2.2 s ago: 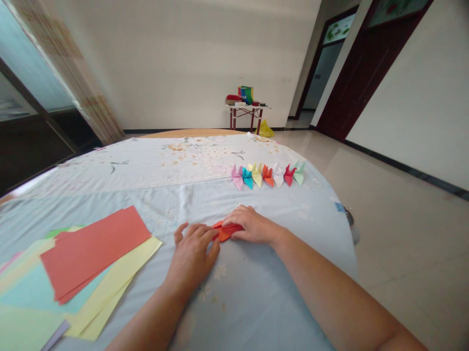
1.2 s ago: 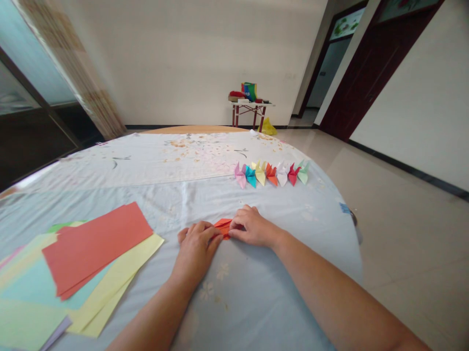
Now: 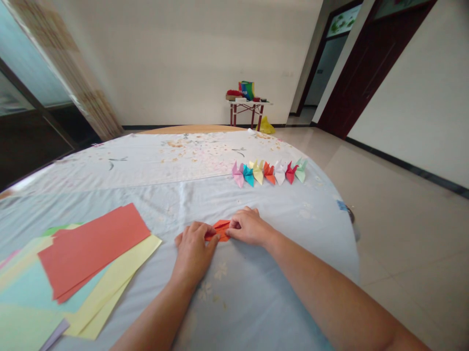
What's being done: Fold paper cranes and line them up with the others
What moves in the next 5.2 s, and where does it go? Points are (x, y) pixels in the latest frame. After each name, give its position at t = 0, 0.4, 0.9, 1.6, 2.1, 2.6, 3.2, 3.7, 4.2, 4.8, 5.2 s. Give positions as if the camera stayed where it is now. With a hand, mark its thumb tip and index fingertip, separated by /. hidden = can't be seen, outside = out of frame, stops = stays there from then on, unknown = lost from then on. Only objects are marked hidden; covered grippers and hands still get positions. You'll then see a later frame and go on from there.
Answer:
orange-red partly folded paper crane: (221, 230) (221, 229) (220, 230) (223, 231) (221, 230) (221, 227) (210, 223) (215, 224) (223, 231) stops
left hand: (217, 235)/(216, 236) (218, 236)/(217, 238) (218, 235)/(216, 239) (212, 237)/(213, 237) (204, 234)/(210, 228) (222, 240)/(217, 226) (216, 225)/(214, 217) (208, 220)/(211, 218) (216, 236)/(222, 232) (218, 238)/(225, 228) (218, 241)/(222, 241)
right hand: (227, 232)/(234, 234) (227, 231)/(233, 235) (227, 230)/(233, 234) (231, 232)/(238, 227) (232, 225)/(233, 217) (228, 225)/(230, 220) (228, 218)/(221, 211) (228, 223)/(222, 216) (232, 228)/(229, 224) (225, 239)/(222, 232) (224, 240)/(224, 237)

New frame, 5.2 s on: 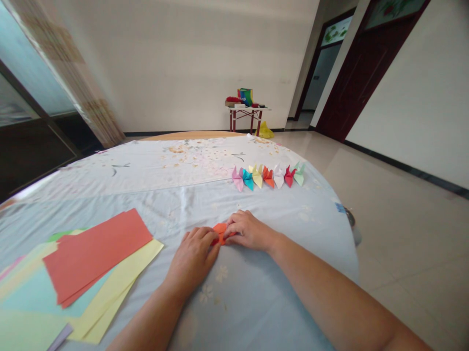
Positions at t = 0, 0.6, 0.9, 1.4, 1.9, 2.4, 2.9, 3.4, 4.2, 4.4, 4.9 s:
left hand: (219, 244)/(223, 244) (219, 239)/(219, 245) (218, 239)/(217, 246) (216, 239)/(216, 243) (213, 240)/(214, 239) (215, 236)/(214, 240) (217, 237)/(219, 241) (212, 234)/(216, 232) (222, 245)/(225, 244) (220, 244)/(224, 244) (218, 239)/(217, 245)
right hand: (225, 244)/(225, 240) (223, 237)/(229, 236) (223, 237)/(229, 236) (224, 234)/(230, 235) (227, 233)/(237, 229) (229, 236)/(232, 225) (227, 230)/(227, 229) (228, 244)/(218, 233) (226, 241)/(225, 240) (224, 244)/(225, 240) (222, 238)/(226, 237)

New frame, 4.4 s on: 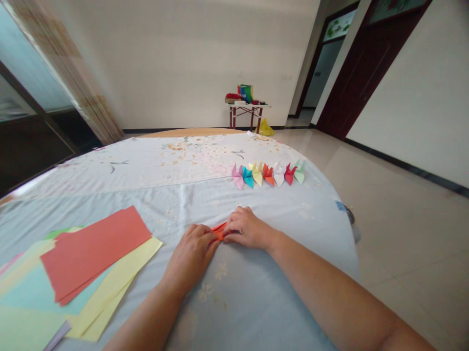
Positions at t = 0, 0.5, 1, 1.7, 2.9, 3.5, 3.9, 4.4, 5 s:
orange-red partly folded paper crane: (220, 231) (218, 231) (217, 232) (216, 232) (218, 232) (219, 232) (211, 214) (216, 228) (214, 224)
left hand: (219, 242)/(224, 242) (217, 237)/(216, 243) (216, 237)/(213, 244) (215, 238)/(213, 245) (210, 240)/(205, 242) (210, 236)/(209, 231) (209, 223)/(204, 227) (221, 229)/(226, 227) (215, 227)/(220, 222)
right hand: (223, 242)/(225, 238) (221, 236)/(226, 235) (219, 236)/(227, 236) (220, 237)/(227, 236) (230, 230)/(238, 226) (233, 222)/(235, 218) (225, 217)/(229, 202) (222, 221)/(222, 222) (221, 226)/(221, 224)

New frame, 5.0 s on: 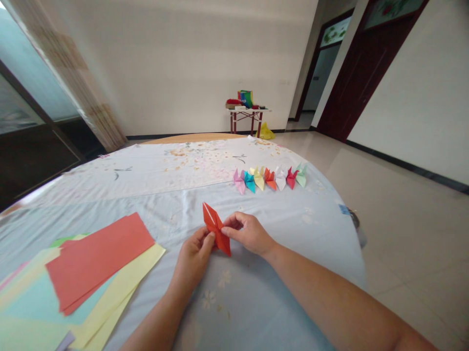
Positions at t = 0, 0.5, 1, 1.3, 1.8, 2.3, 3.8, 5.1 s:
left hand: (218, 233)/(223, 228) (219, 234)/(224, 231) (218, 236)/(223, 234) (216, 236)/(222, 236) (218, 239)/(227, 231) (220, 236)/(224, 233) (220, 237)/(217, 235) (216, 230)/(210, 221)
right hand: (223, 231)/(224, 229) (225, 232)/(226, 232) (221, 238)/(218, 237) (218, 240)/(214, 238) (217, 240)/(220, 236) (220, 236)/(220, 231) (223, 232)/(225, 231) (222, 231)/(222, 226)

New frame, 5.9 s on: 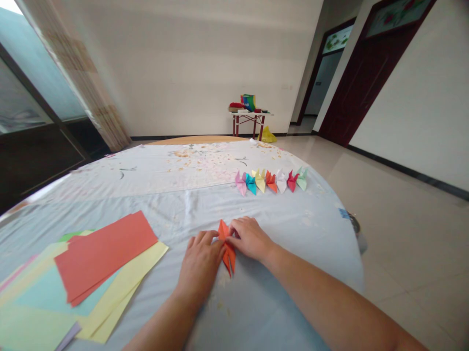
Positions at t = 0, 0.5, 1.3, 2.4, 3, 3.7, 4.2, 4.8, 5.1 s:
left hand: (225, 248)/(229, 249) (227, 257)/(234, 252) (226, 257)/(233, 250) (221, 253)/(233, 250) (214, 253)/(233, 247) (215, 254)/(234, 246) (217, 253)/(233, 247) (227, 250)/(231, 244) (222, 244)/(217, 234)
right hand: (227, 240)/(231, 237) (225, 237)/(233, 235) (214, 234)/(226, 225) (230, 265)/(240, 245) (221, 255)/(233, 243) (226, 270)/(234, 249) (229, 276)/(236, 251) (228, 237)/(234, 233) (227, 236)/(234, 236)

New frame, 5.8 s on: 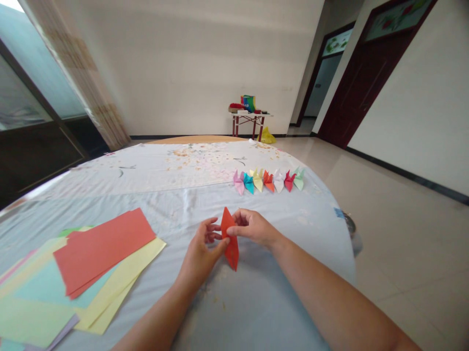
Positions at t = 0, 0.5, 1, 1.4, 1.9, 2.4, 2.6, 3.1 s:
orange-red partly folded paper crane: (230, 239) (223, 236) (225, 246) (225, 246) (226, 247) (223, 245) (220, 240) (221, 242)
left hand: (227, 238)/(220, 222) (217, 238)/(221, 236) (218, 244)/(226, 241) (224, 248)/(229, 244) (225, 252)/(231, 239) (222, 247)/(222, 231) (217, 231)/(204, 217) (222, 232)/(220, 228)
right hand: (227, 233)/(230, 226) (227, 242)/(227, 243) (235, 256)/(227, 256) (231, 254)/(226, 250) (223, 225)/(226, 231) (219, 223)/(221, 227) (215, 218)/(219, 219) (213, 217)/(217, 218)

